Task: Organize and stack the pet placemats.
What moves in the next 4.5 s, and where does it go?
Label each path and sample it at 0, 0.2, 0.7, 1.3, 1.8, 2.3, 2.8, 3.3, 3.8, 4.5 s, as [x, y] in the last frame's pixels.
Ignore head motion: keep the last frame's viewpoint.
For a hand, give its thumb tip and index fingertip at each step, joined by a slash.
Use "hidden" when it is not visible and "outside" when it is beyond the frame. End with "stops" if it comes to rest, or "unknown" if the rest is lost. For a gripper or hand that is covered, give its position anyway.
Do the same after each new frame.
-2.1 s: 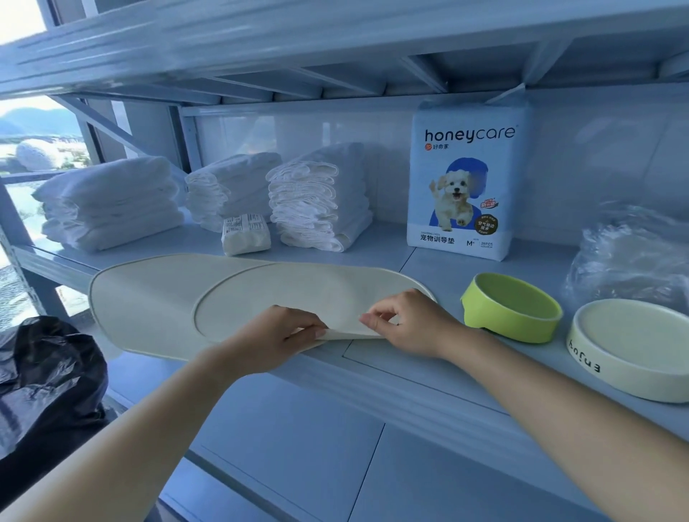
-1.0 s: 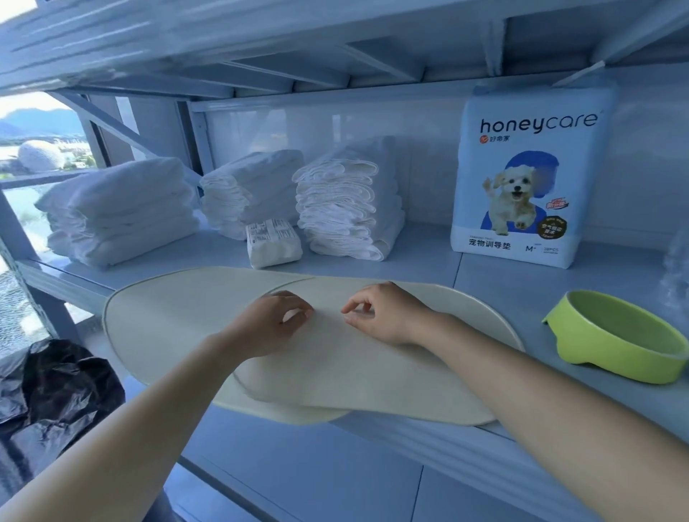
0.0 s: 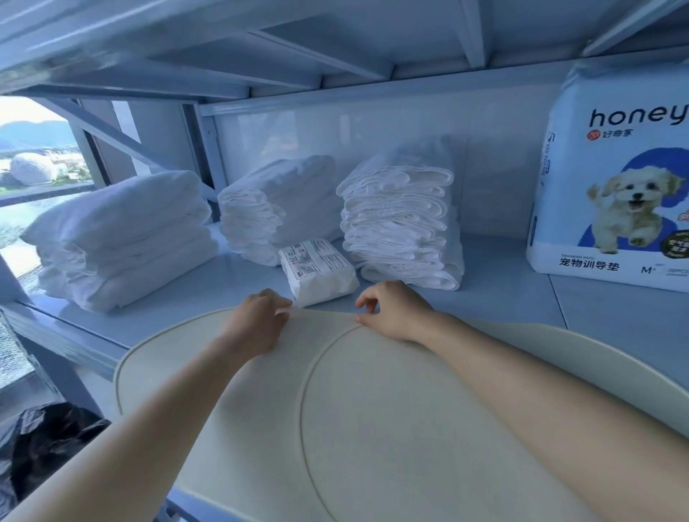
cream oval placemat: [258, 407] [261, 405] [259, 400] [264, 388] stops
small white wet wipes pack: [319, 271] [319, 271] [319, 271] [320, 268] [316, 268] [325, 270] [328, 254] [289, 250] [285, 256] [290, 242]
left hand: [283, 310]/[290, 300] [285, 306]/[290, 303] [292, 295]/[296, 293] [301, 294]/[295, 266] [302, 289]/[299, 265] [316, 297]/[310, 254] [309, 271]/[303, 236] [267, 224]/[264, 208] [285, 272]/[248, 214] [285, 279]/[255, 222]
right hand: [353, 317]/[356, 306] [353, 317]/[358, 312] [360, 307]/[363, 305] [340, 300]/[337, 258] [325, 290]/[324, 257] [335, 277]/[328, 251] [334, 272]/[349, 219] [304, 239]/[323, 185] [298, 289]/[310, 239] [299, 295]/[312, 236]

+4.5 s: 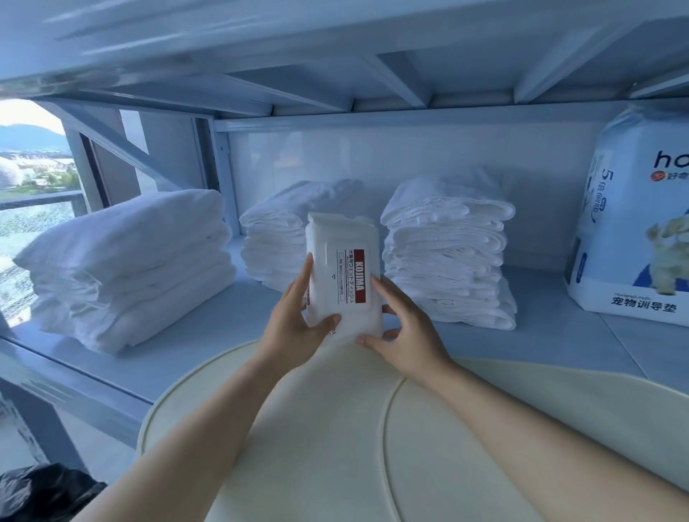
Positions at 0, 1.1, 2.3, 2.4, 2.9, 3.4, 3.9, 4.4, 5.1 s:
small white wet wipes pack: [343, 277] [352, 298] [352, 297] [346, 295] stops
left hand: [335, 318]/[306, 253] [346, 326]/[334, 288] [351, 330]/[349, 288] [346, 332]/[341, 283] [291, 343]/[293, 330] [286, 332]/[287, 328] [293, 321]/[294, 309] [413, 361]/[408, 351] [576, 439]/[577, 419]
right hand: [354, 337]/[371, 271] [368, 324]/[370, 294] [369, 332]/[370, 313] [370, 335]/[371, 323] [365, 345]/[372, 341] [367, 343]/[371, 342] [376, 336]/[377, 333] [453, 349]/[458, 348] [612, 429]/[590, 409]

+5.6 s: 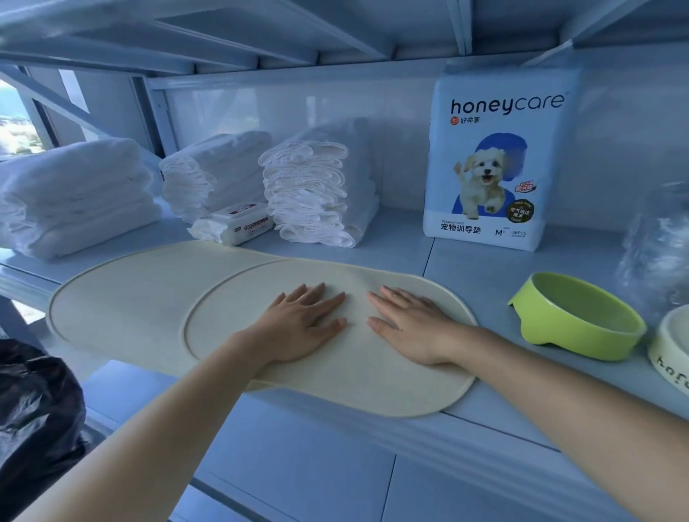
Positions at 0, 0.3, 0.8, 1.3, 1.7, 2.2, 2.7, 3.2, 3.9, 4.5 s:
cream oval placemat: [334, 334] [334, 334] [345, 346] [344, 356] [339, 358] [336, 350] [335, 337] [333, 330] [322, 325] [322, 325]
left hand: [343, 320]/[347, 291] [341, 324]/[351, 293] [333, 283]/[339, 275] [323, 263]/[327, 253] [307, 265]/[318, 261] [314, 264]/[316, 257] [318, 254]/[323, 243] [319, 249]/[323, 251] [332, 252]/[341, 246] [475, 290]/[483, 273]
right hand: [368, 319]/[367, 290] [364, 325]/[370, 295] [366, 284]/[372, 269] [357, 272]/[363, 260] [348, 274]/[349, 271] [347, 272]/[358, 277] [351, 261]/[358, 264] [362, 257]/[365, 263] [382, 267]/[383, 261] [512, 276]/[507, 257]

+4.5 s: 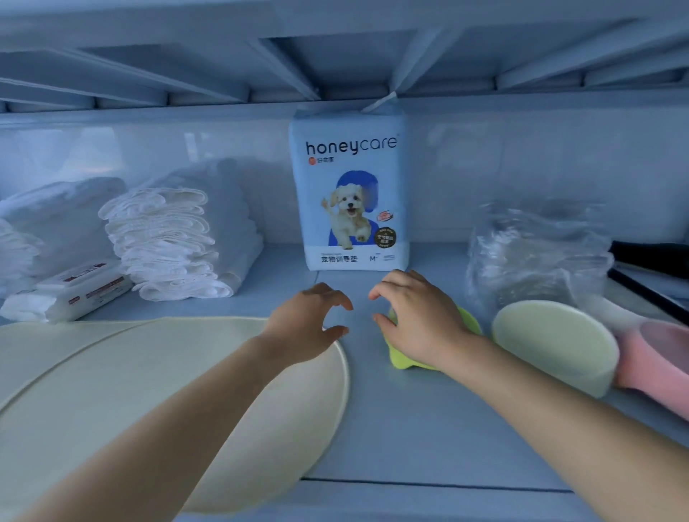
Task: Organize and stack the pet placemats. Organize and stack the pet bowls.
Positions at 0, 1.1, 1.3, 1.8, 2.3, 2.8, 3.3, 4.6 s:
green pet bowl: [433, 340] [424, 330] [422, 330] [411, 325] [383, 295] [371, 296] [374, 308] [381, 321]
left hand: [347, 325]/[352, 307] [414, 370]/[412, 309] [417, 369]/[410, 311] [425, 359]/[402, 306] [407, 309]/[368, 295] [382, 289]/[355, 309] [367, 321]/[341, 260] [474, 339]/[463, 304]
right hand: [372, 309]/[367, 290] [438, 360]/[421, 333] [441, 357]/[422, 330] [442, 336]/[433, 293] [425, 335]/[418, 298] [373, 342]/[378, 337] [403, 321]/[395, 320] [517, 321]/[496, 304]

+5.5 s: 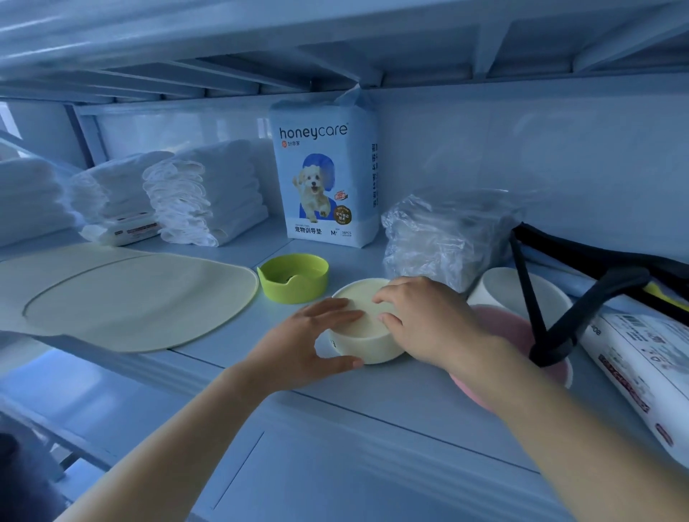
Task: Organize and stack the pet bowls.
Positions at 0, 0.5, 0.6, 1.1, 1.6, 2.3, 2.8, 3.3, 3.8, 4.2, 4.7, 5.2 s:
cream pet bowl: [368, 321] [353, 316] [353, 315] [344, 303] [352, 296] [352, 298] [357, 315] [358, 309] stops
left hand: [360, 364]/[362, 310] [337, 351]/[345, 306] [335, 349]/[345, 305] [320, 341]/[326, 290] [324, 263]/[336, 246] [344, 253]/[368, 247] [338, 291]/[348, 296] [341, 325]/[345, 319] [399, 312]/[412, 306] [532, 318]/[554, 308] outside outside
right hand: [380, 307]/[373, 301] [357, 358]/[354, 325] [365, 354]/[354, 325] [346, 325]/[343, 290] [363, 291]/[372, 261] [372, 347]/[368, 328] [373, 324]/[383, 325] [378, 315]/[383, 308] [469, 286]/[469, 279] [593, 309]/[584, 290] outside outside

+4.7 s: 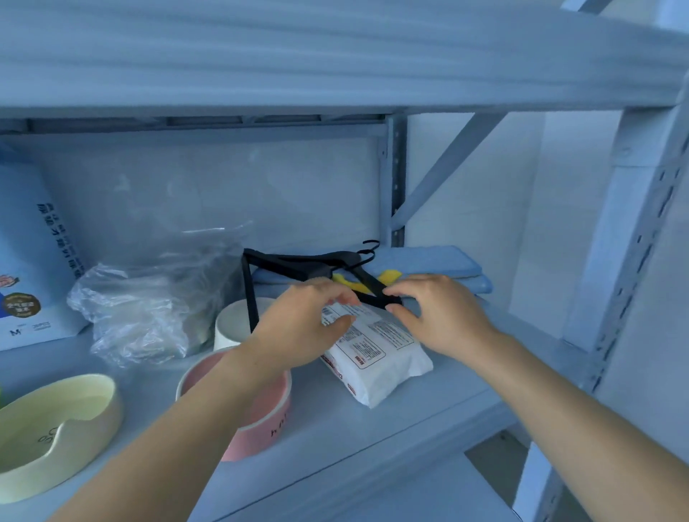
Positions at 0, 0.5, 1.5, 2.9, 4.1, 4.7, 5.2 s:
folded blue dotted mat: [409, 269] [403, 267] [423, 272] [470, 346] stops
black clothes hanger: [336, 267] [336, 267] [361, 262] [388, 274] [404, 285] [408, 293] [408, 293]
black clothes hanger: [282, 282] [282, 282] [282, 282] [282, 282] [282, 282] [282, 282] [292, 297]
left hand: [352, 314]/[358, 302] [382, 295]/[386, 285] [391, 305]/[402, 287] [409, 329]/[395, 305] [376, 326]/[407, 320] [382, 312]/[385, 301] [277, 302]/[285, 297]
right hand: [387, 303]/[381, 291] [432, 287]/[431, 277] [437, 292]/[435, 280] [458, 317]/[445, 327] [451, 357]/[441, 329] [432, 316]/[410, 302] [378, 311]/[366, 295]

